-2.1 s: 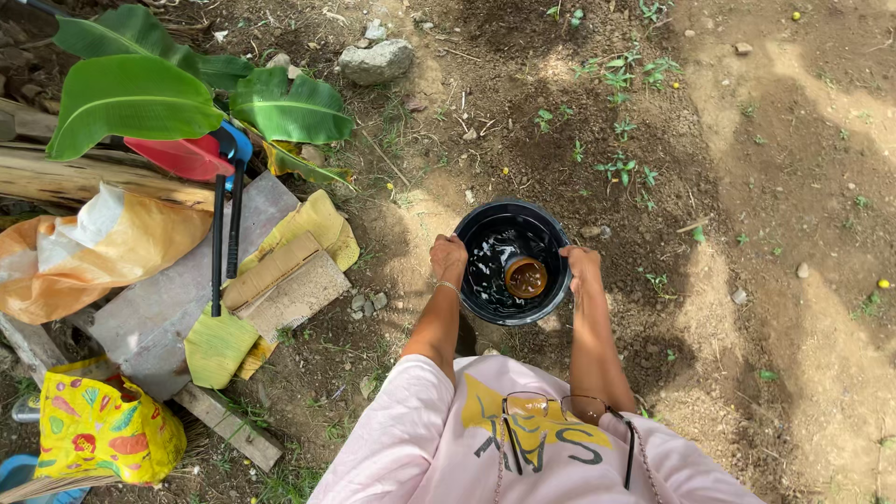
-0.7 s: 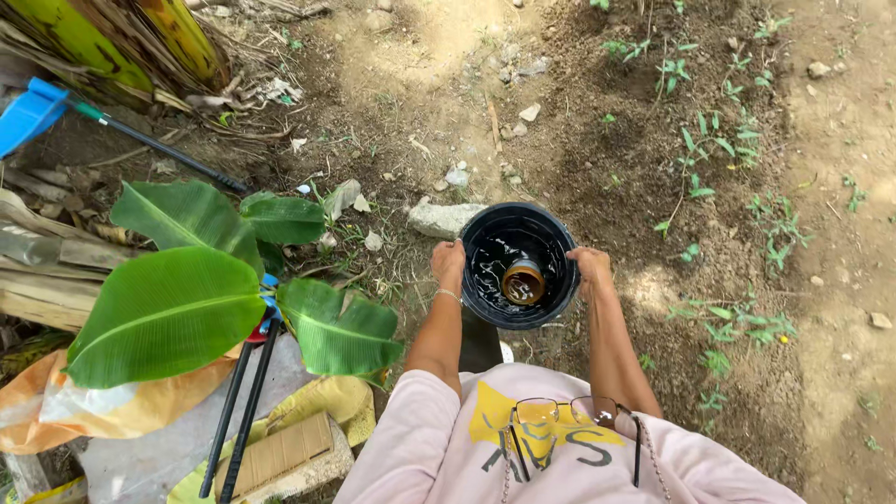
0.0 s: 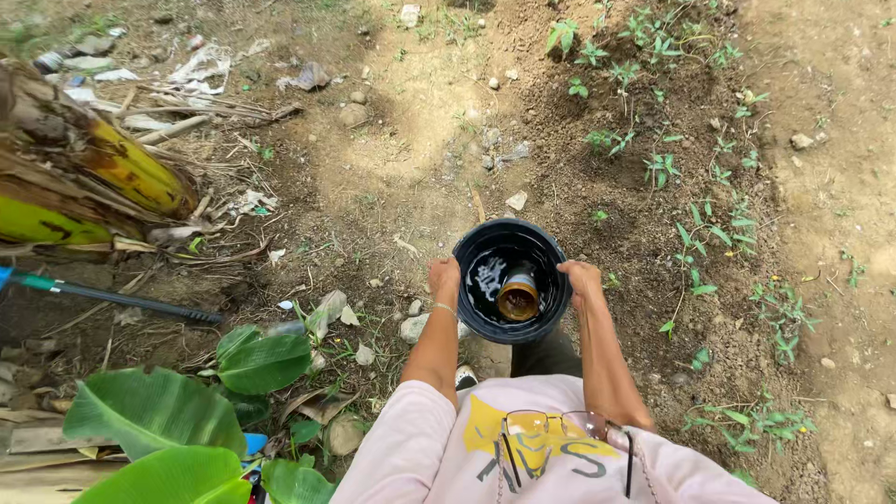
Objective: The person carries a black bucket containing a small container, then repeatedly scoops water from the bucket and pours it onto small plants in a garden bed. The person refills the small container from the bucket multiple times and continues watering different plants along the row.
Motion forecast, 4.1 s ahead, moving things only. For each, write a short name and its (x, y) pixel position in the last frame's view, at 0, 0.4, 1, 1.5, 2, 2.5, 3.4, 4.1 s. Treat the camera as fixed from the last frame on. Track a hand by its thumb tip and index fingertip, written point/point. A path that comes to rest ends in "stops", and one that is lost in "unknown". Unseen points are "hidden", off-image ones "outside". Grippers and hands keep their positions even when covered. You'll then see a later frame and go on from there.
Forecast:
black plastic bucket: (511, 281) (518, 194) (518, 95) (483, 47) (464, 78) (456, 66) stops
small white container with orange rim: (518, 295) (523, 203) (527, 106) (486, 49) (467, 78) (459, 74) (459, 96) outside
left hand: (451, 256)/(447, 262) (462, 175)/(457, 188) (471, 80)/(465, 91) (449, 34)/(443, 41) (435, 68)/(432, 69) (449, 60)/(447, 51) (449, 85)/(448, 83) outside
right hand: (558, 262)/(563, 257) (557, 174)/(562, 170) (557, 76)/(562, 79) (514, 40)/(515, 44) (487, 80)/(501, 77) (472, 82)/(463, 70) (457, 101)/(462, 98) (524, 1)/outside

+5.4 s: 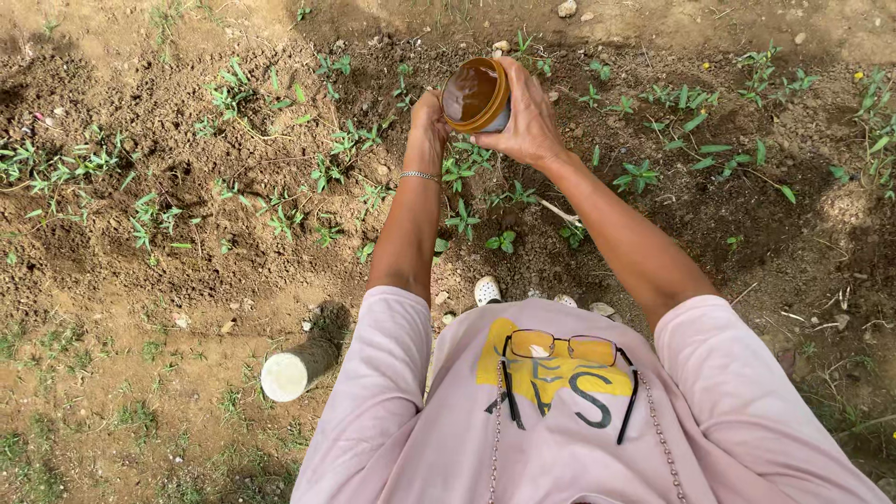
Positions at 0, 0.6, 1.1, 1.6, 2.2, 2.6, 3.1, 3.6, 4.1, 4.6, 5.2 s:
small white container with orange rim: (480, 99) (432, 97) (458, 76) (503, 85) (523, 98) (533, 101) (537, 106) (532, 155) (518, 181) (513, 160) (477, 156)
left hand: (441, 89)/(453, 85) (403, 86)/(408, 90) (441, 77)/(448, 80) (472, 78)/(480, 82) (498, 92)/(509, 100) (503, 92)/(515, 101) (500, 93)/(512, 106) (494, 139)/(506, 142) (473, 155)/(482, 156) (470, 151)/(476, 156) (435, 149)/(445, 152)
right hand: (473, 141)/(497, 57) (436, 142)/(442, 55) (455, 121)/(472, 35) (495, 127)/(520, 46) (516, 142)/(543, 61) (525, 145)/(554, 63) (527, 150)/(558, 69) (531, 195)/(545, 117) (521, 222)/(525, 141) (511, 200)/(526, 123) (486, 194)/(482, 126)

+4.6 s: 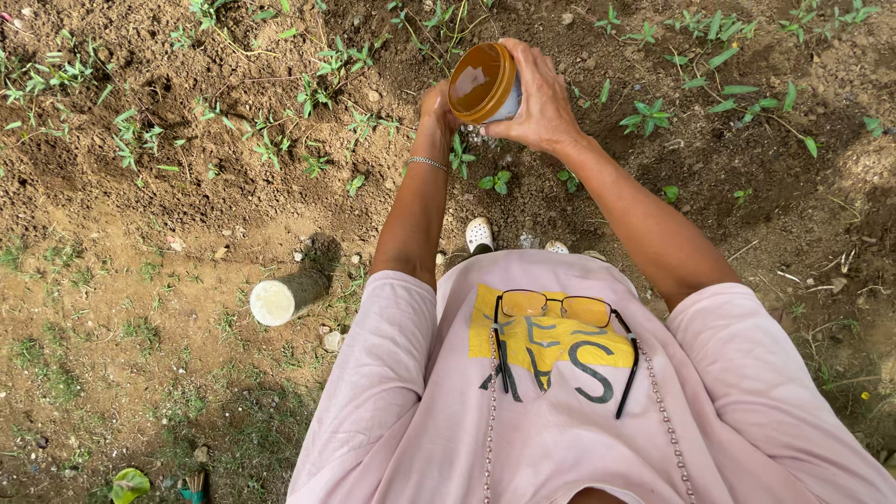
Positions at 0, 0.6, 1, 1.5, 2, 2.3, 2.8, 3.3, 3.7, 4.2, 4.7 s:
small white container with orange rim: (489, 87) (449, 80) (421, 102) (349, 81) (322, 90) (306, 98) (303, 116) (301, 117) (301, 129) (308, 141) (279, 133)
left hand: (455, 77)/(462, 84) (415, 72)/(427, 76) (393, 99)/(409, 101) (362, 69)/(377, 67) (352, 77)/(367, 78) (359, 77)/(370, 80) (358, 91)/(362, 100) (349, 97)/(360, 93) (360, 103)/(369, 103) (368, 121)/(377, 127) (336, 120)/(353, 124)
right hand: (486, 134)/(505, 42) (457, 125)/(453, 43) (434, 144)/(419, 60) (359, 126)/(351, 36) (324, 139)/(338, 53) (308, 145)/(315, 58) (304, 163)/(312, 78) (303, 166)/(312, 80) (305, 176)/(312, 91) (308, 187)/(316, 106) (287, 180)/(286, 94)

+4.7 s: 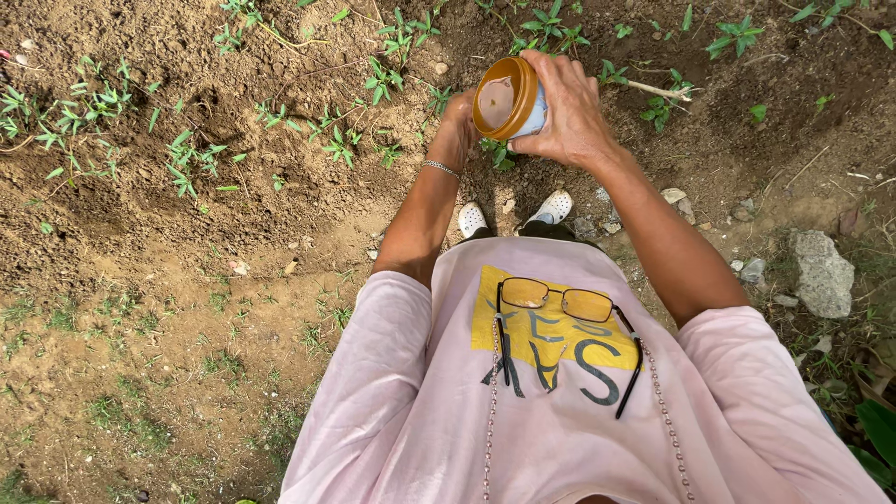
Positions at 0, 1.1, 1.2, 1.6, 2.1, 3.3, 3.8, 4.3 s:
small white container with orange rim: (512, 101) (400, 144) (399, 145) (392, 147) (406, 87) outside outside outside
left hand: (483, 88)/(499, 91) (373, 116)/(386, 114) (374, 119)/(387, 118) (372, 127)/(388, 119) (391, 86)/(403, 78) outside outside/(333, 4) outside
right hand: (517, 153)/(529, 53) (427, 187)/(384, 98) (426, 189)/(383, 100) (420, 189)/(375, 101) (431, 137)/(399, 35) (342, 27)/outside (312, 34)/outside outside

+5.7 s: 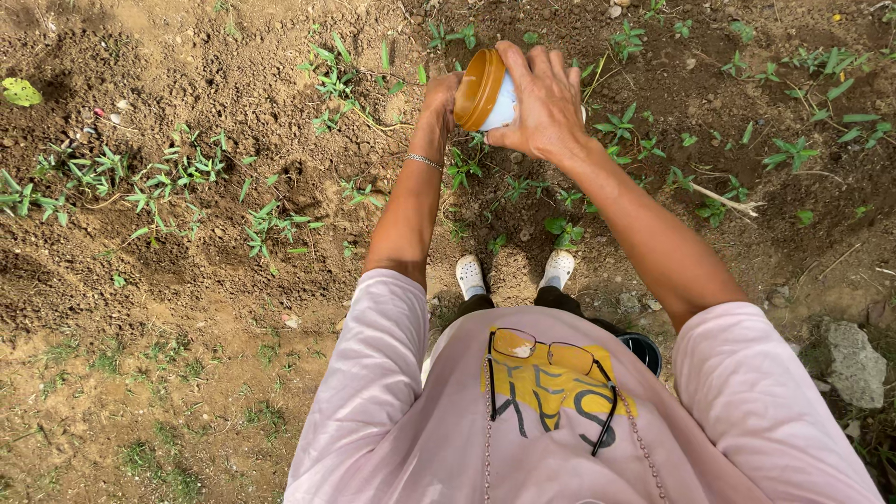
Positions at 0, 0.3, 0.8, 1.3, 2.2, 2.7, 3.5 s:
small white container with orange rim: (496, 97) (483, 137) (482, 164) (475, 196) (285, 212) (264, 225) (238, 257)
left hand: (464, 73)/(473, 75) (453, 110)/(460, 117) (427, 136)/(433, 143) (381, 174)/(393, 169) (306, 162)/(312, 166) (303, 176)/(314, 177) (279, 196)/(289, 197)
right hand: (496, 148)/(504, 44) (484, 184)/(488, 87) (485, 206)/(500, 119) (482, 236)/(489, 153) (306, 249)/(266, 171) (285, 259)/(241, 186) (267, 291)/(214, 223)

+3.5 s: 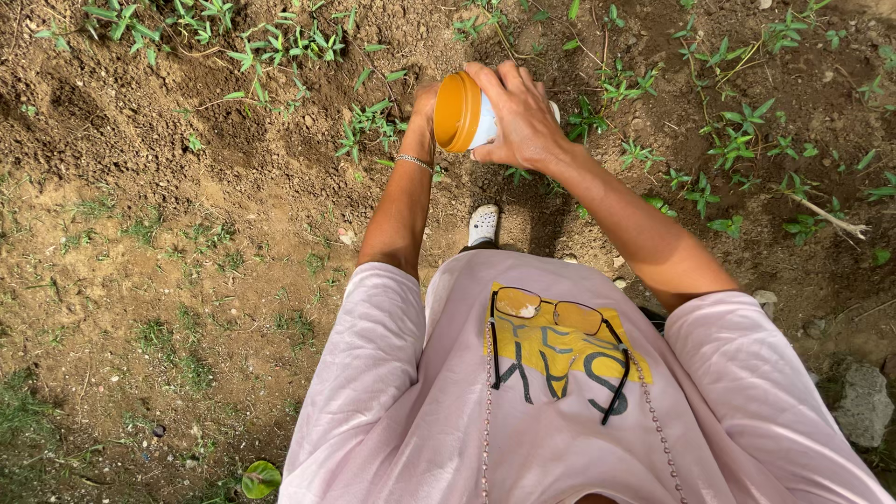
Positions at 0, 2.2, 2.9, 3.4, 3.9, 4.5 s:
small white container with orange rim: (475, 115) outside hidden hidden hidden outside
left hand: (454, 80)/(461, 85) outside outside outside outside outside
right hand: (483, 162)/(471, 66) outside unknown

